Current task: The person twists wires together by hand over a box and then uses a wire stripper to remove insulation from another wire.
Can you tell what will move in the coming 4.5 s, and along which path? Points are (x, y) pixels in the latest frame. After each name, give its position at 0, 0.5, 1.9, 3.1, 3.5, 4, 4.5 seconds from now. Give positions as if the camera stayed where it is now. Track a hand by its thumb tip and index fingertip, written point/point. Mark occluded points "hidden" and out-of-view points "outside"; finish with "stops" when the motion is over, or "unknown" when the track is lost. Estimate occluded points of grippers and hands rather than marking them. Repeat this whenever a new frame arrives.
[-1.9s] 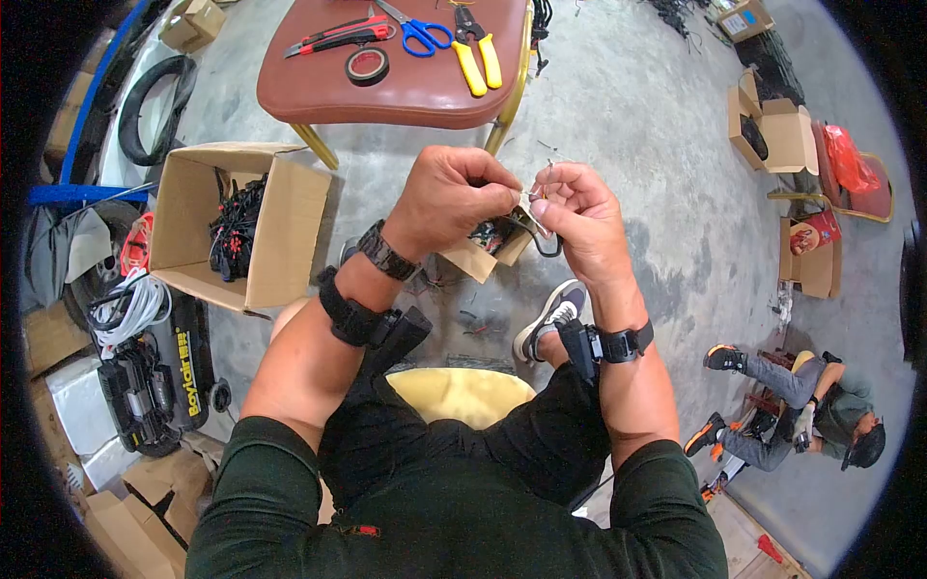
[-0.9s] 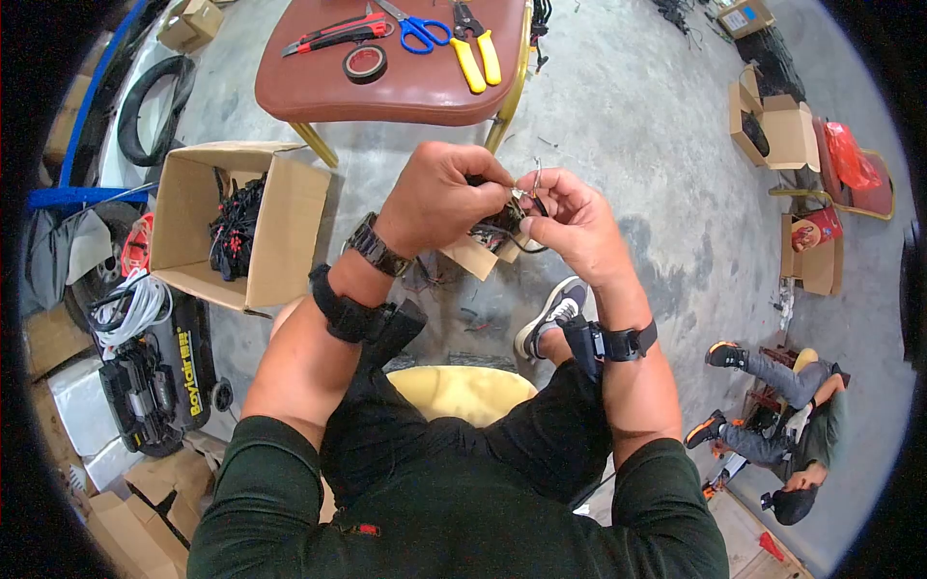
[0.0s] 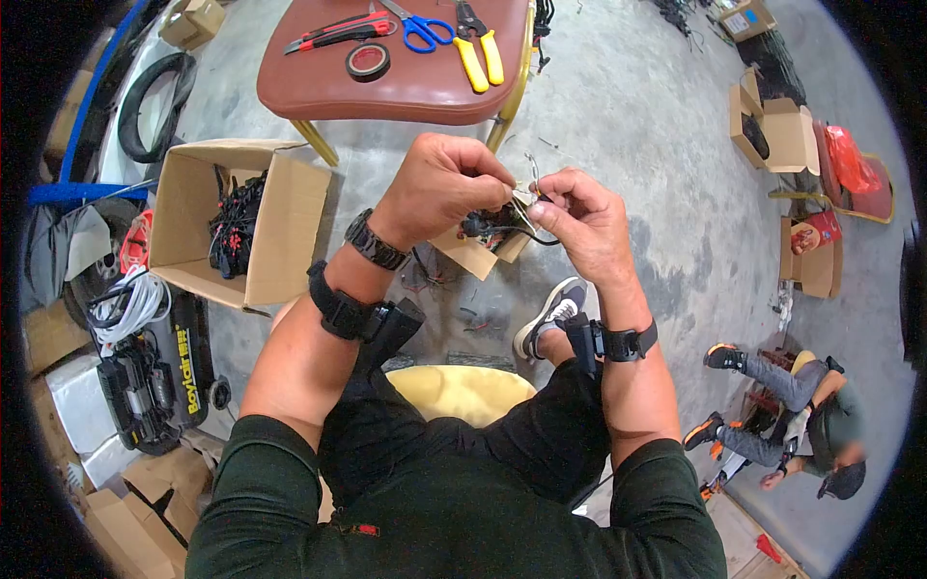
left hand: (505, 192)/(508, 186) (513, 208)/(511, 206) (512, 192)/(513, 184) (505, 206)/(510, 198) (501, 193)/(499, 195) (500, 186)/(498, 188) (501, 201)/(500, 198)
right hand: (532, 210)/(536, 194) (541, 201)/(547, 210) (538, 207)/(541, 178) (535, 218)/(535, 196) (536, 210)/(549, 194) (537, 214)/(553, 207) (538, 215)/(553, 217)

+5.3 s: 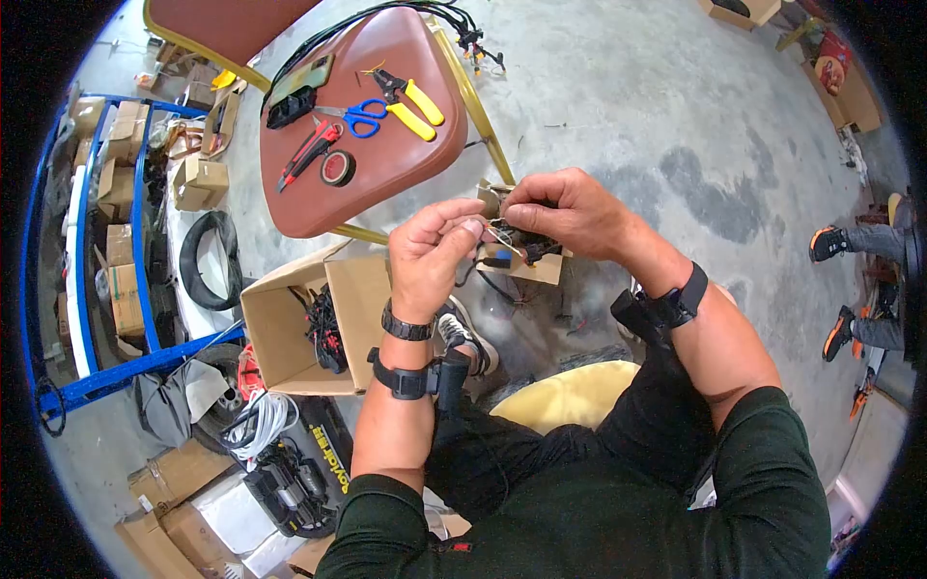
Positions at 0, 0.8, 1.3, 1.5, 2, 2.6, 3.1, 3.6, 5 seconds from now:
black cable with stripped wires and blue connector: (491, 236) (497, 242) (503, 252) (506, 252) (499, 245) (497, 246) (499, 256) (501, 228) (503, 222)
left hand: (475, 223)/(479, 205) (479, 234)/(490, 228) (492, 252)/(493, 251) (497, 255)/(499, 253) (500, 251)/(502, 251) (505, 249)/(506, 249) (488, 243)/(506, 230) (501, 237)/(493, 213) (498, 237)/(497, 224)
right hand: (511, 214)/(512, 222) (512, 221)/(514, 227) (516, 238)/(516, 234) (517, 242)/(519, 236) (507, 242)/(516, 235) (508, 240)/(516, 235) (516, 235)/(517, 235) (512, 206)/(515, 217) (510, 216)/(512, 206)

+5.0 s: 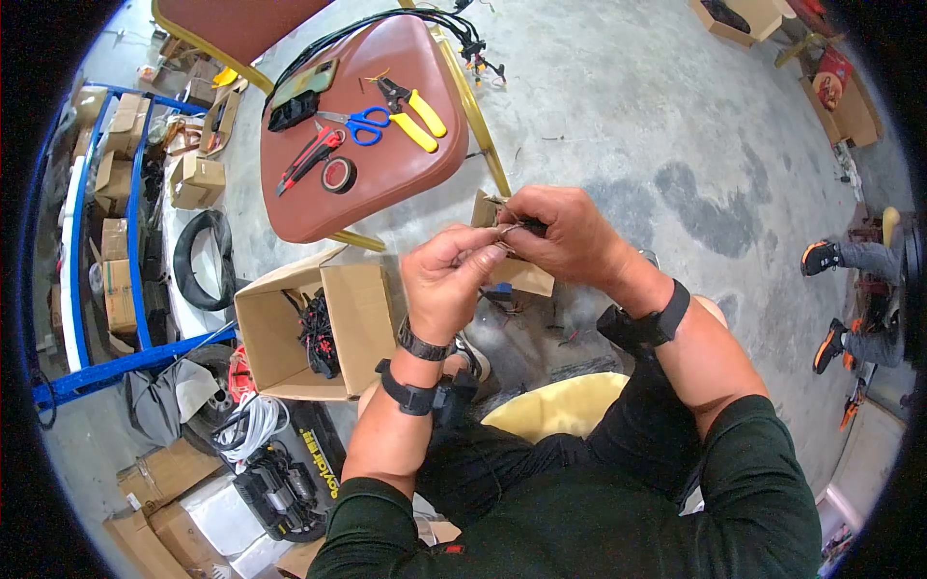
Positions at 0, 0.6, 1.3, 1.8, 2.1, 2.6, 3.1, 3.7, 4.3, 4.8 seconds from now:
black cable with stripped wires and blue connector: (503, 236) (499, 243) (491, 242) (494, 237) (499, 224) (488, 253) (494, 256) (480, 247) (476, 242) (482, 240)
left hand: (497, 251)/(497, 238) (497, 251)/(489, 220) (477, 229)/(469, 204) (484, 236)/(472, 205) (484, 233)/(484, 210) (475, 242)/(483, 236) (485, 248)/(482, 226) (470, 230)/(469, 217) (465, 224)/(461, 209) (478, 235)/(474, 217)
right hand: (510, 230)/(512, 221) (509, 228)/(512, 233) (500, 230)/(509, 237) (501, 222)/(508, 238) (502, 216)/(505, 236) (498, 235)/(504, 247) (500, 234)/(508, 248) (509, 216)/(512, 195) (499, 240)/(503, 236) (497, 227)/(498, 210)

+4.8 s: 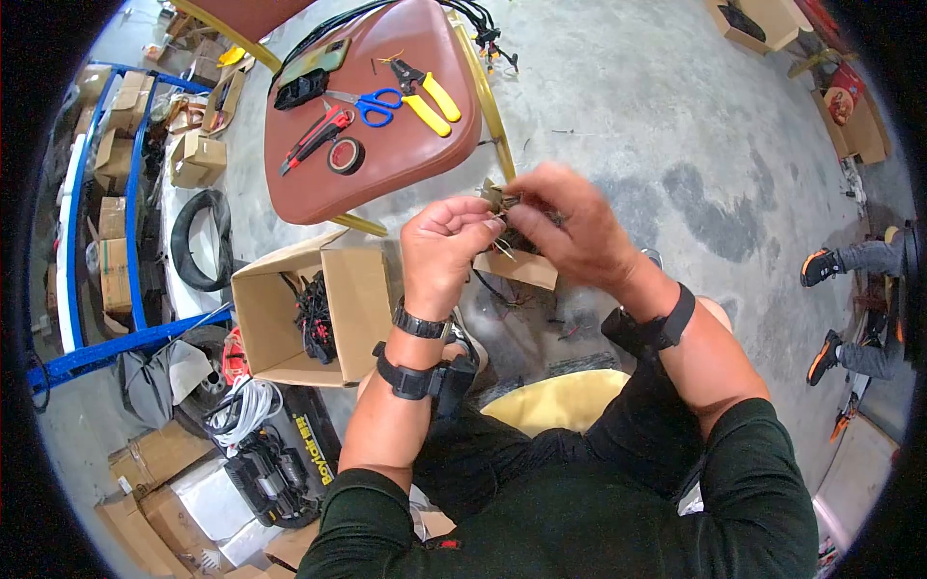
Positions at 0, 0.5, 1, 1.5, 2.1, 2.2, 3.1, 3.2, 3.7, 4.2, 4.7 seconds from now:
black cable with stripped wires and blue connector: (495, 229) (497, 233) (501, 228) (504, 222) (512, 225) (513, 225) (515, 231) stops
left hand: (491, 223)/(487, 205) (503, 231)/(500, 216) (521, 254)/(504, 205) (498, 231)/(493, 211) (503, 223)/(501, 214) (500, 224)/(500, 215) (503, 230)/(501, 221) (501, 230)/(502, 221) (502, 232)/(501, 226) (513, 241)/(507, 234) (512, 240)/(506, 232)
right hand: (513, 216)/(515, 199) (515, 221)/(525, 224) (516, 210)/(519, 221) (522, 199)/(522, 214) (528, 210)/(521, 213) (528, 216)/(520, 214) (531, 229)/(535, 210) (528, 227)/(538, 206) (527, 224)/(546, 222) (530, 235)/(525, 233) (527, 223)/(520, 230)

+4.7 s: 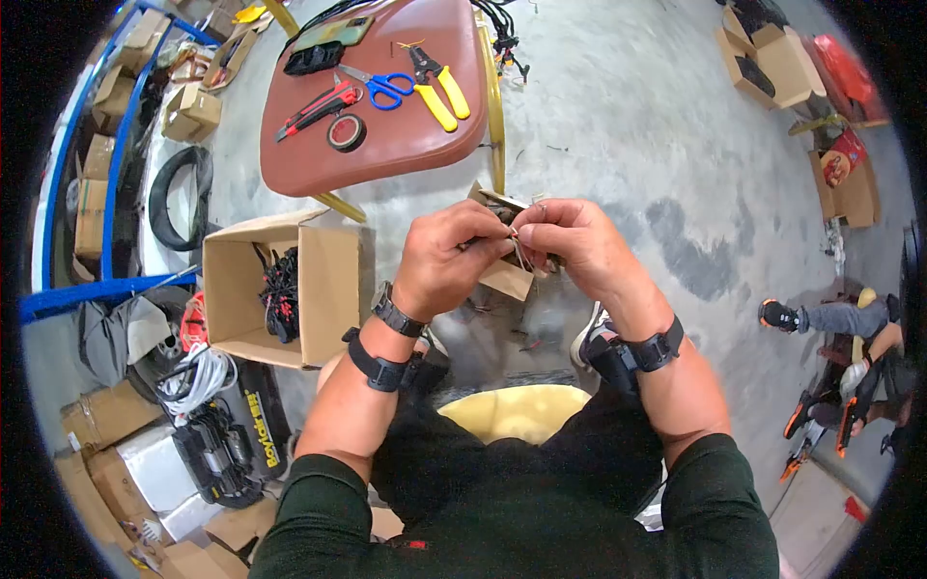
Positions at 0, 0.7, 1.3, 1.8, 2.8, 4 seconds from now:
black cable with stripped wires and blue connector: (514, 239) (509, 237) (518, 263) (513, 265) (510, 246) (506, 235)
left hand: (504, 244)/(501, 235) (496, 236)/(501, 231) (507, 259)/(499, 254) (503, 269)/(501, 263) (497, 248)/(497, 241) (491, 231)/(494, 230)
right hand: (522, 230)/(513, 235) (522, 232)/(516, 222) (525, 231)/(521, 242) (526, 259)/(521, 264) (524, 231)/(514, 233) (515, 233)/(514, 223)

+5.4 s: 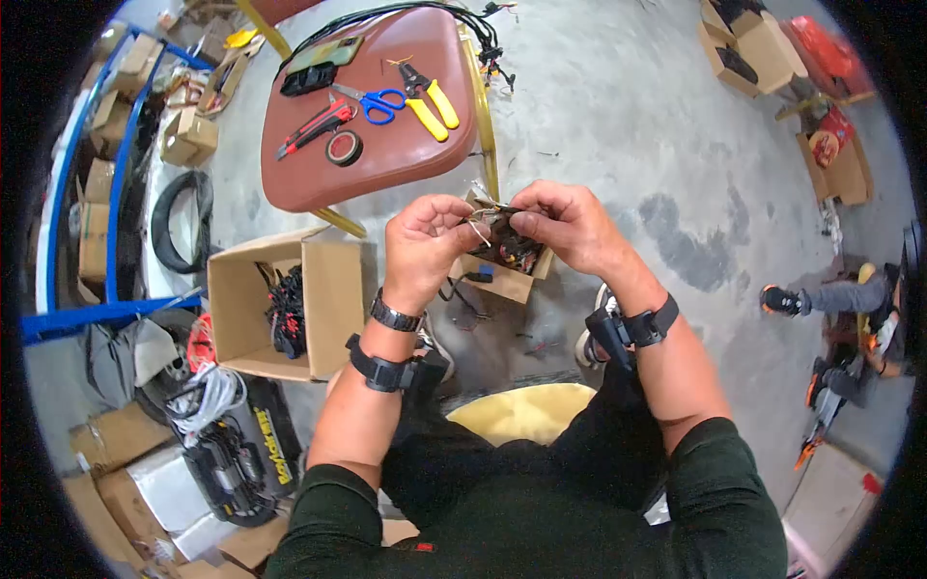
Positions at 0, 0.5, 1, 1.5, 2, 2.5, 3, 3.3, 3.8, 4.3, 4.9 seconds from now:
black cable with stripped wires and blue connector: (485, 221) (487, 223) (481, 220) (485, 224) (477, 226) (477, 226) (464, 213) (469, 214) stops
left hand: (481, 228)/(470, 207) (480, 228)/(469, 210) (454, 210)/(467, 208) (471, 212)/(481, 214) (460, 207)/(476, 221) (458, 206)/(476, 220) (434, 198)/(455, 202) (449, 212)/(454, 200) (464, 222)/(459, 201) stops
right hand: (516, 222)/(514, 217) (519, 226)/(518, 218) (511, 224)/(513, 220) (498, 222)/(501, 219) (496, 219)/(498, 214) (493, 222)/(496, 222) (499, 224)/(496, 216) (501, 217)/(499, 215) (502, 212)/(495, 218) (500, 209)/(494, 216) (499, 222)/(493, 212)

